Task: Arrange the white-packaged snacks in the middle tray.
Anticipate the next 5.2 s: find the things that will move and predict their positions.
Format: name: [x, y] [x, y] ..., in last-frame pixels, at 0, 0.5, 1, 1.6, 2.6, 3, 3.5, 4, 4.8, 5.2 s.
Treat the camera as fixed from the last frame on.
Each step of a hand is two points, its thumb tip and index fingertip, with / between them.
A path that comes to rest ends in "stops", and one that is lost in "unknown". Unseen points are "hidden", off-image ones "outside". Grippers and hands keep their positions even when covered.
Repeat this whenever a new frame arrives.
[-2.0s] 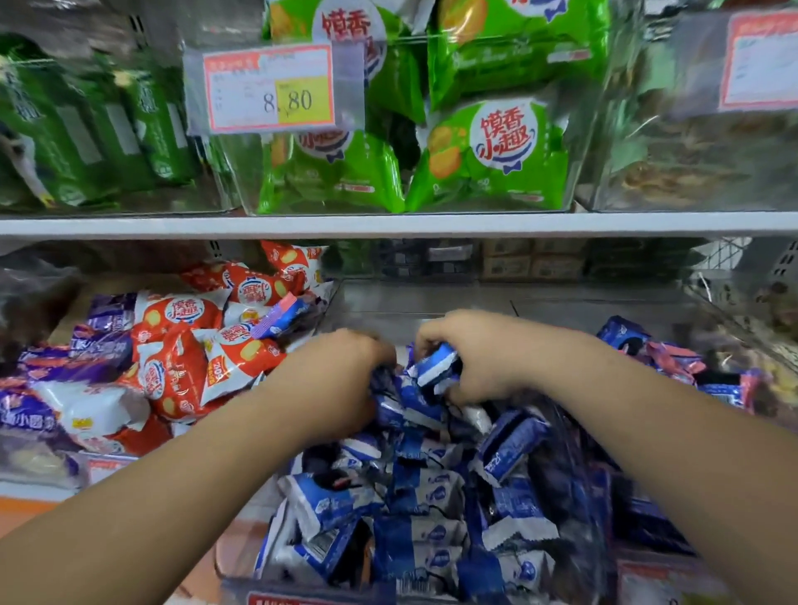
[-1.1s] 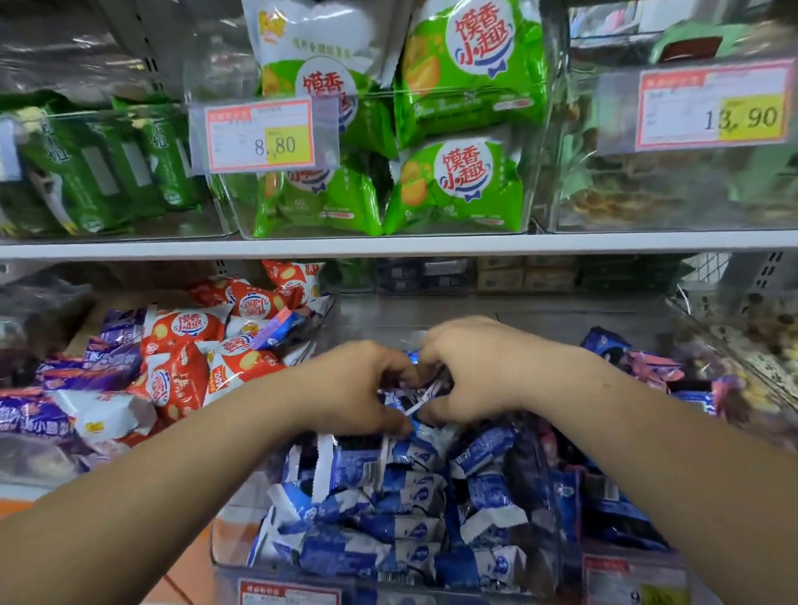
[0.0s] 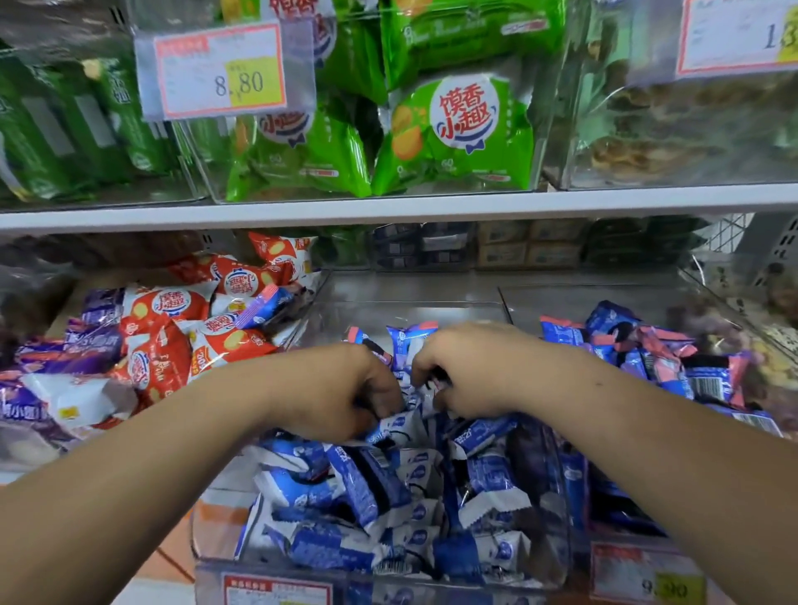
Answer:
blue and white cookie packet: [401, 427] [423, 438] [403, 436] stops
left hand: [374, 425]/[391, 415] [403, 432]/[415, 426] [392, 418]/[399, 409] [362, 409]/[395, 390] [408, 415]/[404, 421] [384, 373]/[398, 376] [386, 400]/[407, 404] [386, 365]/[397, 336] [377, 376]/[376, 368] [369, 379]/[369, 388]
right hand: [440, 395]/[408, 384] [430, 383]/[414, 379] [427, 386]/[427, 388] [448, 382]/[433, 366] [438, 387]/[427, 371] [420, 380]/[425, 353] [431, 390]/[422, 381] [444, 367]/[441, 363] [414, 369]/[439, 358] [418, 363]/[438, 353]

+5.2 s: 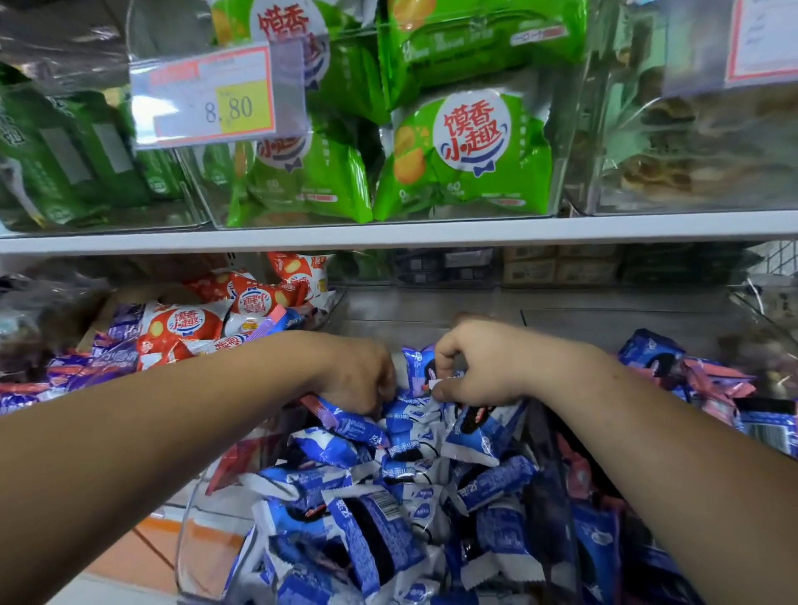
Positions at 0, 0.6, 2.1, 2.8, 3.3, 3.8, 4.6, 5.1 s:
blue and white cookie packet: hidden hidden [418, 348] [382, 366] [376, 340] [422, 362] [398, 363] [392, 366]
left hand: [379, 406]/[378, 415] [377, 376]/[401, 386] [386, 410]/[374, 389] [368, 365]/[376, 346] [351, 360]/[351, 351] [368, 395]/[394, 371] [367, 348]/[368, 366] [363, 378]/[368, 346]
right hand: [429, 392]/[451, 381] [427, 397]/[445, 381] [425, 346]/[408, 322] [395, 373]/[389, 339] [371, 341]/[380, 327] [408, 338]/[421, 330] [394, 333]/[397, 332] [384, 391]/[388, 351]

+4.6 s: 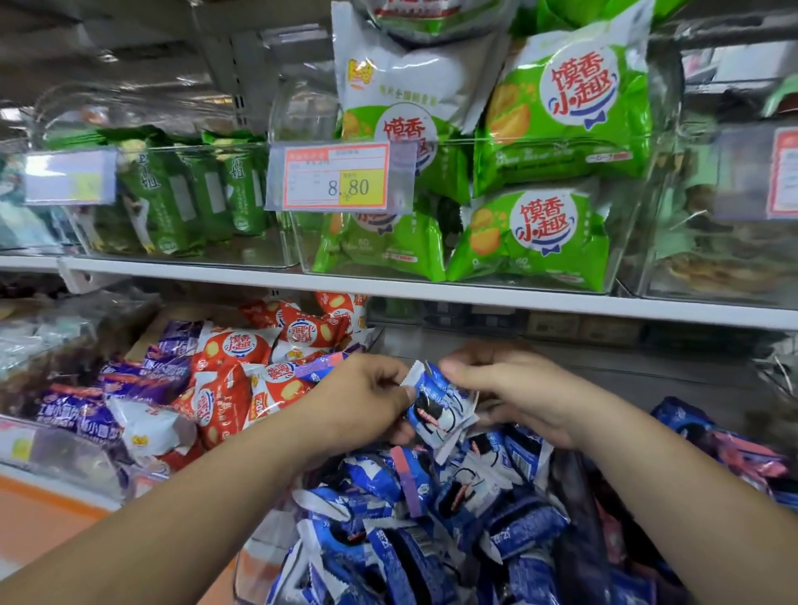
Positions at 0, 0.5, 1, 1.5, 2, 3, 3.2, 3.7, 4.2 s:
clear plastic snack tray: [421, 518] [421, 518] [434, 586] [446, 590] [435, 565] stops
blue and white cookie packet: [438, 405] [434, 408] [410, 434] [429, 436] [416, 401] [393, 429] hidden hidden hidden
blue cookie packet with pink ends: [413, 478] [413, 478] [413, 478] [413, 478] [413, 478] [413, 478] [413, 458] [466, 410] hidden
left hand: [410, 388]/[408, 405] [409, 417]/[413, 386] outside outside [401, 519]/[403, 519] [352, 416]/[370, 413] [368, 475]/[385, 452] [407, 486]/[381, 467] [441, 404]/[450, 398]
right hand: [438, 377]/[438, 375] [425, 431]/[429, 392] [403, 450]/[409, 413] [412, 451]/[424, 401] [401, 428]/[413, 390] [405, 413]/[406, 409] [396, 501]/[415, 469] [484, 422]/[478, 400] [433, 390]/[430, 346]

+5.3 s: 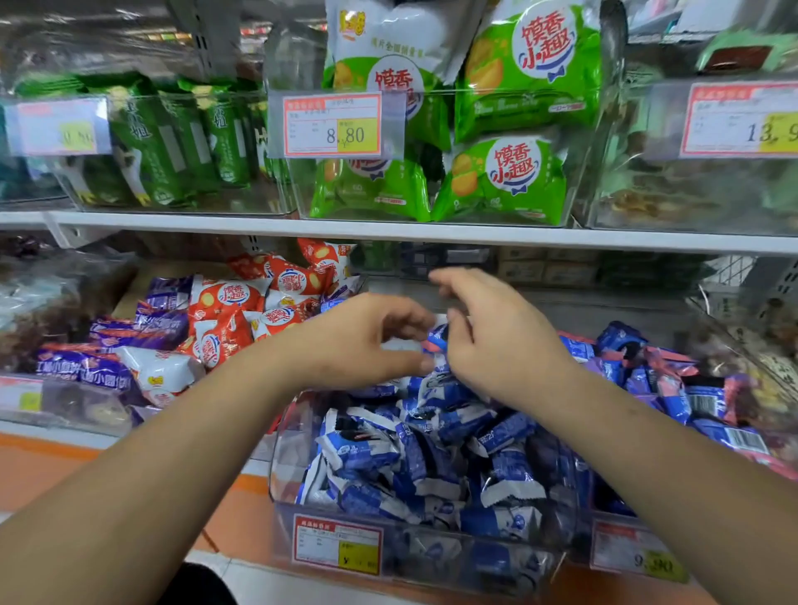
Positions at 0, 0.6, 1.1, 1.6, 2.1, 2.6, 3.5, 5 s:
blue and white cookie packet: hidden hidden [429, 359] [393, 377] [403, 385] hidden hidden hidden
blue and white cookie packet: hidden hidden hidden hidden hidden [434, 366] [402, 381] hidden
left hand: [433, 370]/[440, 335] [350, 453]/[358, 424] [411, 375]/[410, 378] [349, 394]/[365, 388] [372, 385]/[373, 382] [426, 361]/[416, 361] [374, 387]/[381, 377] [381, 428]/[382, 410]
right hand: [450, 314]/[429, 274] [425, 459]/[413, 427] [471, 322]/[441, 285] [436, 386]/[431, 375] [442, 379]/[434, 361] [464, 329]/[434, 314] [411, 368]/[413, 354] [425, 387]/[421, 377]

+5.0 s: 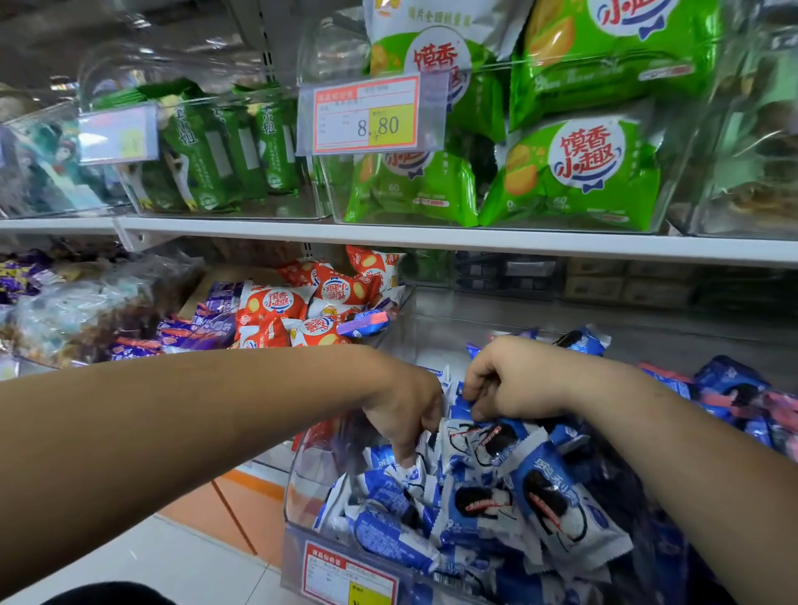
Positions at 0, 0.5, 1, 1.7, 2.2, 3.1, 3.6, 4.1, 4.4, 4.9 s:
blue and white cookie packet: [407, 464] [412, 410] [426, 381] [445, 395] [454, 397] [468, 365] [478, 359] stops
left hand: [416, 458]/[419, 437] [421, 386]/[432, 383] [406, 373]/[425, 350] [397, 430]/[411, 427] [425, 410]/[442, 394] [409, 377]/[434, 388] [409, 404]/[430, 409] [417, 405]/[444, 418] [422, 387]/[437, 397] [432, 396]/[441, 383]
right hand: [469, 416]/[465, 403] [439, 414]/[428, 356] [445, 388]/[436, 368] [461, 403]/[451, 392] [471, 375]/[458, 383] [451, 377]/[475, 351] [466, 360]/[485, 339] [466, 365]/[484, 344] [466, 363]/[485, 343] [468, 359]/[475, 332]

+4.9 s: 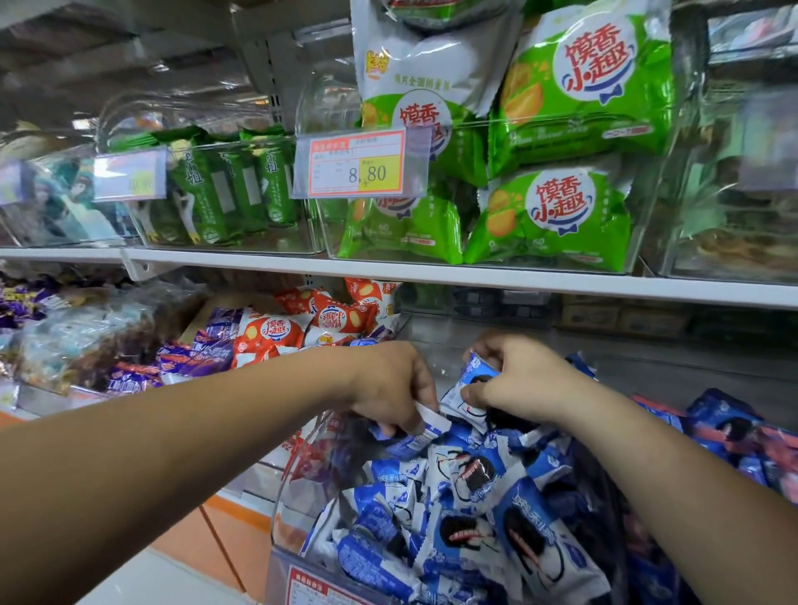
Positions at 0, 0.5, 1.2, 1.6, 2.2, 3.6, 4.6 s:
blue and white cookie packet: [471, 389] [463, 383] [463, 389] [448, 390] [430, 391] [454, 388] [459, 388]
blue and white cookie packet: [418, 432] [412, 403] [397, 400] [388, 393] [412, 388] [446, 394] [453, 396]
blue cookie packet with pink ends: hidden hidden hidden hidden hidden [398, 428] [402, 397]
left hand: [424, 426]/[433, 413] [417, 396]/[420, 402] [390, 420]/[408, 361] [394, 401]/[384, 370] [418, 395]/[408, 383] [394, 412]/[400, 394] [403, 382]/[387, 373]
right hand: [460, 390]/[467, 362] [460, 384]/[461, 364] [429, 367]/[448, 360] [444, 370]/[433, 364] [424, 415]/[423, 363] [437, 392]/[451, 354] [442, 391]/[454, 358]

